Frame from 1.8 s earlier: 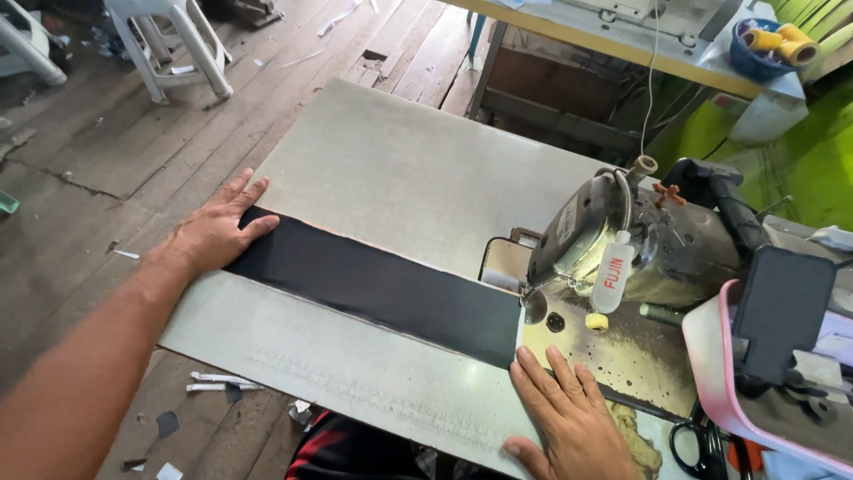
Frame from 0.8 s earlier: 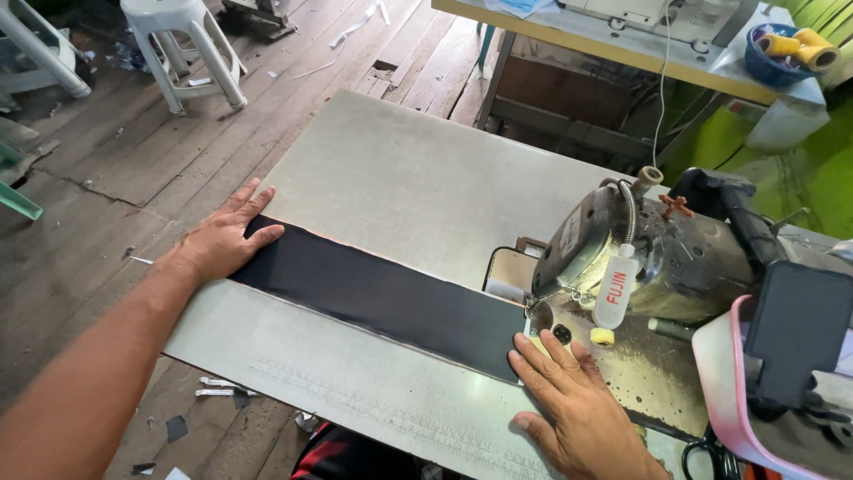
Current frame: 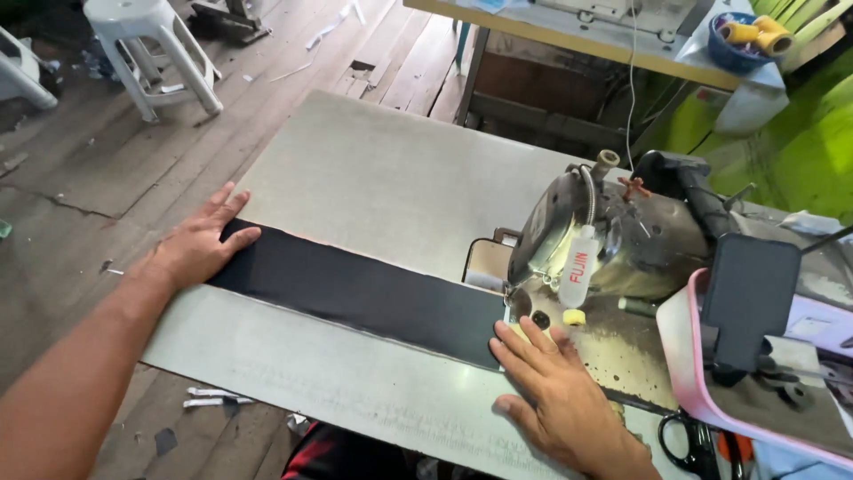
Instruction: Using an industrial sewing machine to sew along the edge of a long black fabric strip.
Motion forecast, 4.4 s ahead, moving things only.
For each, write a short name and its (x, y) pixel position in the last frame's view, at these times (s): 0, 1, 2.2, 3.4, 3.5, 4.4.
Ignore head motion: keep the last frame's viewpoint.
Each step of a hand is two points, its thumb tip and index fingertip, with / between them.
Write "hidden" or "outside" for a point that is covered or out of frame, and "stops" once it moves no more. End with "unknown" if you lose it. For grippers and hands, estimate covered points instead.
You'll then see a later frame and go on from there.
right hand: (495, 395)/(493, 337) (500, 404)/(499, 340) (507, 412)/(505, 347) (505, 407)/(506, 345) (505, 402)/(505, 341) unknown

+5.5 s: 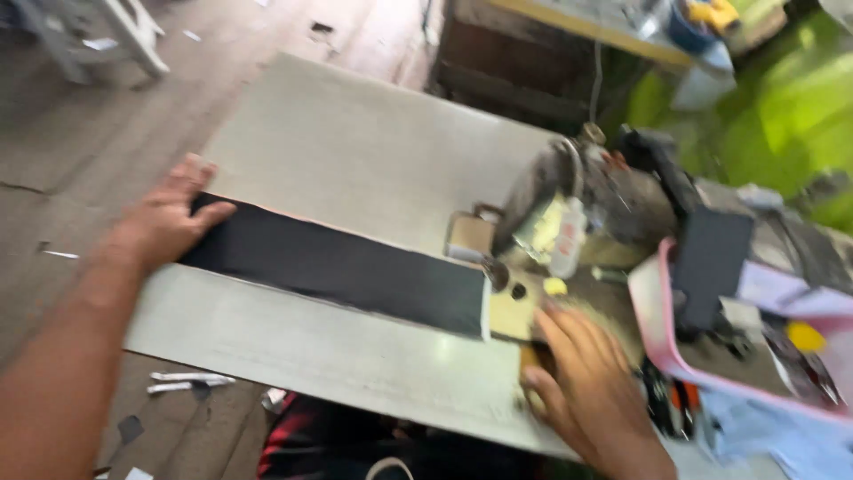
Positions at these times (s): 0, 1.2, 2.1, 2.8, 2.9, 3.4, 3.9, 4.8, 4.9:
right hand: (528, 378)/(538, 319) (487, 372)/(502, 314) (523, 468)/(521, 387) (420, 445)/(417, 356) (420, 445)/(418, 357) (429, 419)/(422, 358) (497, 361)/(537, 393) (479, 354)/(515, 383) (479, 354)/(515, 383)

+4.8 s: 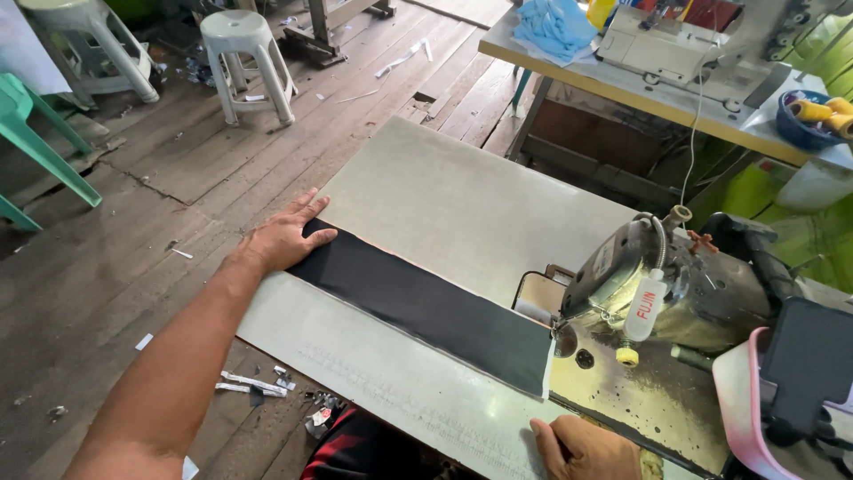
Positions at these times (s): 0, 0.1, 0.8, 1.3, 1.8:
right hand: (538, 418)/(574, 459) (539, 418)/(574, 459) (534, 434)/outside stops

